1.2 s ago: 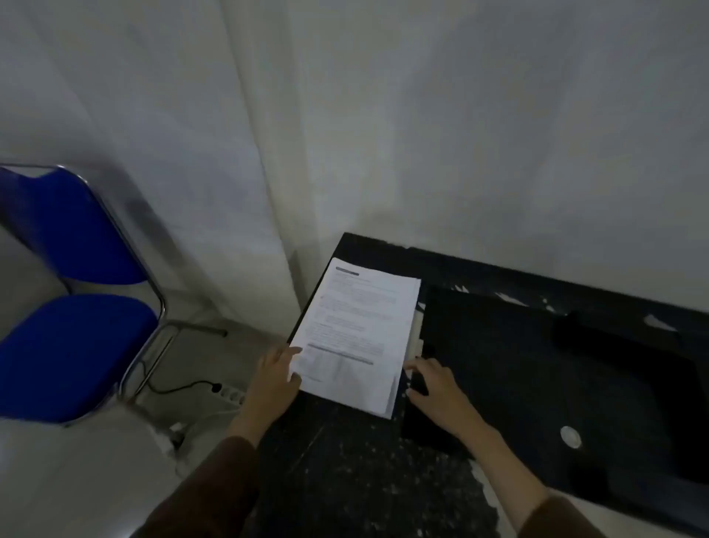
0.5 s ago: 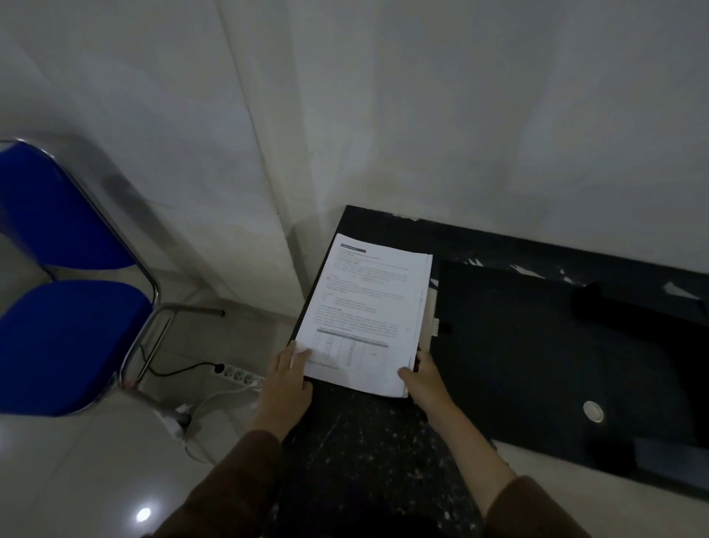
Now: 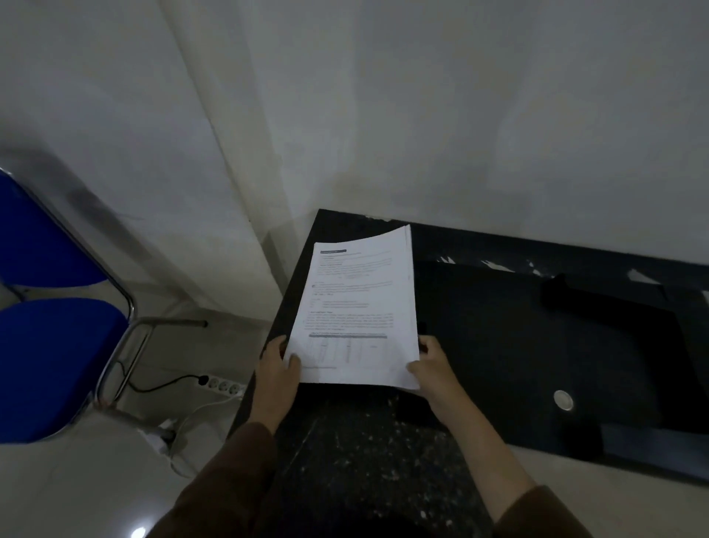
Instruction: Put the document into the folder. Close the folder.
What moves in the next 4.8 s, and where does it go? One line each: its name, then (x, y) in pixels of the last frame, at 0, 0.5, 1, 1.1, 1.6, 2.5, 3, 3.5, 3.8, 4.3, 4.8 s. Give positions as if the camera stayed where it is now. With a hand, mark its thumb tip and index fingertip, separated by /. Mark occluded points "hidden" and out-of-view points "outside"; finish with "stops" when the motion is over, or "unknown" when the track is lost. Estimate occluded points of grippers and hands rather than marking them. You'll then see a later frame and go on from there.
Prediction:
white printed paper document: (358, 308) (458, 335) (530, 360) (538, 360) (606, 373) (665, 374) stops
black box folder: (552, 362) (552, 362) (552, 362) (552, 362) (552, 362) (552, 362) (552, 362) (552, 362) (552, 362) (554, 363) (578, 367)
left hand: (293, 355)/(285, 337) (396, 364)/(389, 331) (467, 386)/(458, 348) (481, 386)/(465, 348) (539, 397)/(529, 354) (605, 415)/(607, 375) (571, 399)/(558, 368) (458, 412)/(416, 385) (456, 412)/(416, 386) (425, 389)/(393, 377) (430, 380)/(432, 360)
right hand: (409, 366)/(407, 340) (514, 398)/(512, 372) (652, 439)/(653, 409) (650, 440)/(652, 409) (655, 449)/(665, 411) (646, 451)/(661, 411) (628, 464)/(659, 417) (607, 462)/(633, 420) (608, 461)/(633, 420) (609, 460)/(637, 419) (614, 470)/(624, 414)

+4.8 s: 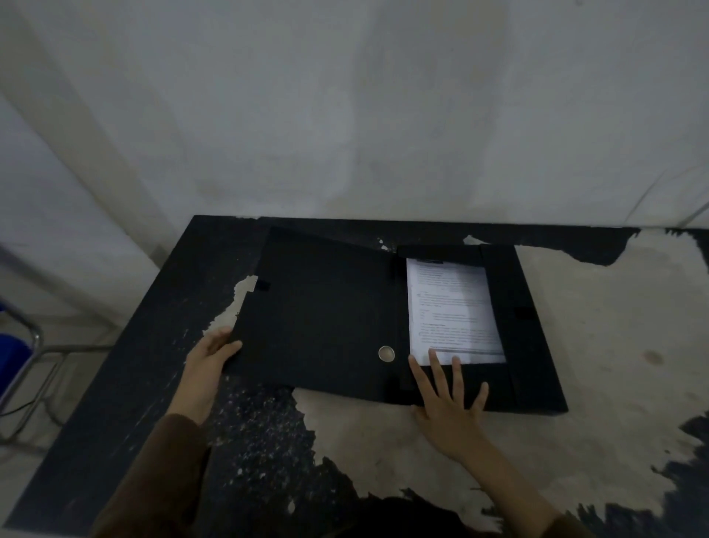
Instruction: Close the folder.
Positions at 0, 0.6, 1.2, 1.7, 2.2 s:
black box folder: (397, 322) (448, 321) (469, 314) (463, 316) (465, 321)
left hand: (237, 345)/(243, 328) (361, 297)/(379, 276) (441, 358)/(434, 315) (450, 369)/(440, 324) (446, 362)/(439, 326)
right hand: (410, 403)/(419, 354) (370, 294)/(357, 261) (535, 347)/(531, 312) (523, 364)/(532, 335) (518, 361)/(526, 332)

